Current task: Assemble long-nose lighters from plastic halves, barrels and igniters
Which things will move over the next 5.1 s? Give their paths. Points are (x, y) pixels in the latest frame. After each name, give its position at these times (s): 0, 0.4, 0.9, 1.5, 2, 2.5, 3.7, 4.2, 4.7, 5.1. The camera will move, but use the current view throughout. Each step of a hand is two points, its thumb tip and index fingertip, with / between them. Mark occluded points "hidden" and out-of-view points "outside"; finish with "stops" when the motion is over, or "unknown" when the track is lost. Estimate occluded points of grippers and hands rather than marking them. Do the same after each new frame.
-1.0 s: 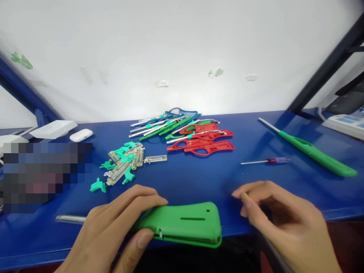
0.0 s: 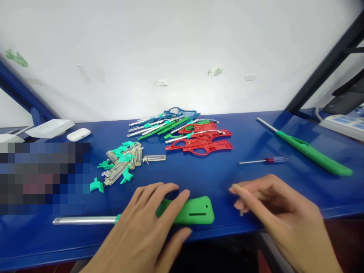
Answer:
green lighter body with metal barrel and igniter: (169, 209) (175, 209) (177, 208) (178, 209) (178, 209) (179, 209) (172, 210) (180, 207) stops
left hand: (178, 221)/(188, 194) (189, 216)/(199, 198) (192, 217)/(201, 197) (189, 220)/(200, 195) (188, 221)/(199, 198) (191, 220)/(199, 199) (139, 219)/(150, 200) (135, 213)/(145, 204) (136, 214)/(145, 208) (133, 213)/(144, 209)
right hand: (236, 189)/(239, 194) (234, 189)/(239, 194) (234, 187)/(239, 192) (231, 192)/(233, 197) (228, 194)/(228, 184) (206, 194)/(201, 184) (198, 222)/(190, 197) (207, 216)/(200, 195) (210, 210)/(202, 191) (209, 210)/(201, 192)

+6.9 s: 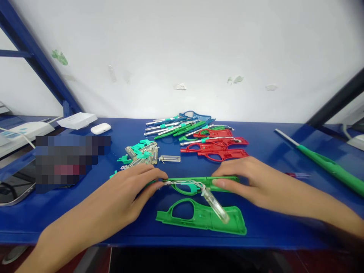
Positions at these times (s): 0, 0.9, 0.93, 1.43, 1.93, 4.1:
left hand: (163, 186)/(168, 181) (163, 196)/(169, 186) (164, 196)/(169, 186) (167, 195)/(170, 187) (167, 194)/(171, 188) (176, 208)/(195, 196)
right hand: (213, 185)/(211, 188) (229, 189)/(223, 189) (229, 186)/(223, 186) (224, 165)/(224, 170) (224, 184)/(220, 182) unknown

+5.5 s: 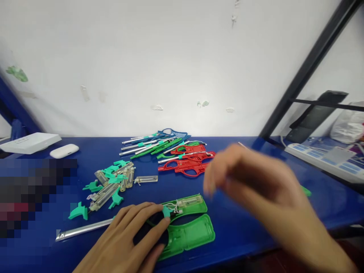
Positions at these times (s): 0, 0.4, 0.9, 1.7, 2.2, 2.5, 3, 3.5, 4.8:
green plastic lighter half shell: (180, 237) (180, 237) (180, 237) (180, 237) (180, 237) (180, 237) (180, 237) (180, 237) (96, 223)
green plastic lighter half shell: hidden hidden (190, 142) (178, 135) (165, 154) (156, 192) (138, 201) (150, 194) (132, 208)
left hand: (149, 237)/(170, 220) (151, 237)/(171, 221) (153, 234)/(172, 222) (158, 238)/(169, 224) (154, 234)/(172, 219) (150, 238)/(172, 221) (150, 239)/(170, 218) (142, 246)/(171, 223) (91, 209)/(96, 204)
right hand: (207, 180)/(195, 179) (190, 145)/(188, 141) (193, 147)/(190, 141) (192, 132)/(192, 129) (187, 141)/(187, 152) (179, 150)/(179, 165) (167, 176)/(169, 177) (171, 176)/(170, 171) (174, 175)/(171, 177)

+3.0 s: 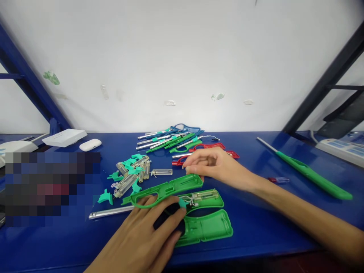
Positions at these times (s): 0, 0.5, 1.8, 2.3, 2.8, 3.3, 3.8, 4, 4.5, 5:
green lighter body with metal barrel and igniter: (188, 201) (189, 200) (186, 205) (186, 205) (186, 204) (186, 203) (185, 204) (184, 204) stops
green plastic lighter half shell: (195, 230) (195, 230) (133, 205) (145, 196) (236, 120) (240, 129) (247, 146) stops
green plastic lighter half shell: (165, 189) (178, 183) (160, 195) (158, 204) (236, 128) (240, 137) (245, 151) stops
green plastic lighter half shell: (188, 146) (188, 146) (188, 146) (188, 146) (188, 146) (188, 146) (188, 146) (178, 148) (176, 149) (186, 139)
left hand: (169, 227)/(187, 210) (160, 233)/(188, 214) (118, 194)/(121, 191) (136, 189)/(138, 184) (145, 205)/(159, 199) (165, 203)/(172, 195) (152, 209)/(168, 207) (152, 209)/(170, 207) (151, 210)/(172, 209) (151, 212)/(172, 210)
right hand: (184, 169)/(185, 171) (187, 169)/(186, 165) (191, 169)/(188, 170) (182, 185)/(173, 172) (244, 121)/(239, 126) unknown

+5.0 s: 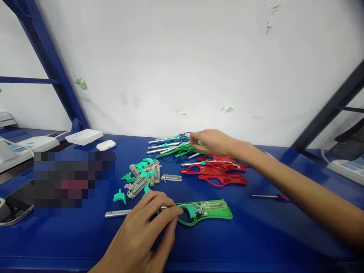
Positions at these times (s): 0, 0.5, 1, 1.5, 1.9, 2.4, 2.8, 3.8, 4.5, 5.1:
green plastic lighter half shell: (199, 148) (212, 159) (213, 171) (207, 174) (204, 191) stops
green plastic lighter half shell: (196, 148) (196, 148) (196, 148) (196, 148) (196, 148) (191, 153) (199, 172) (202, 197) (209, 175) (209, 175)
green plastic lighter half shell: (178, 150) (178, 150) (178, 150) (178, 150) (178, 150) (178, 150) (178, 150) (178, 150) (178, 150) (180, 158)
left hand: (166, 214)/(187, 214) (167, 212)/(187, 212) (168, 212)/(187, 214) (167, 213)/(188, 213) (168, 215)/(188, 215) (170, 215)/(189, 215) (166, 208)/(174, 188) (163, 216)/(173, 197) (159, 209)/(177, 202) (157, 215)/(179, 210)
right hand: (191, 150)/(190, 144) (200, 135)/(203, 140) (195, 147)/(195, 151) (192, 169)/(198, 168) (189, 162)/(190, 155) (195, 157)/(193, 150) (210, 178)/(203, 178) unknown

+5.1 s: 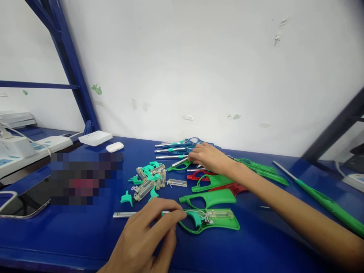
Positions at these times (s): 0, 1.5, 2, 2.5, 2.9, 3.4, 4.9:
green plastic lighter half shell: (215, 182) (215, 182) (215, 182) (215, 182) (215, 182) (215, 182) (228, 163)
green plastic lighter half shell: (187, 162) (210, 166) (208, 194) (209, 191) (213, 189) (222, 161) (235, 160)
left hand: (165, 219)/(187, 215) (164, 220)/(185, 216) (165, 210)/(177, 194) (172, 211)/(179, 193) (166, 211)/(175, 190) (164, 206)/(173, 187) (183, 227)/(195, 211)
right hand: (191, 166)/(188, 159) (226, 169)/(216, 168) (225, 200)/(223, 210) (224, 186)/(227, 200) (219, 186)/(244, 149) (228, 168)/(225, 155) (240, 162)/(240, 159)

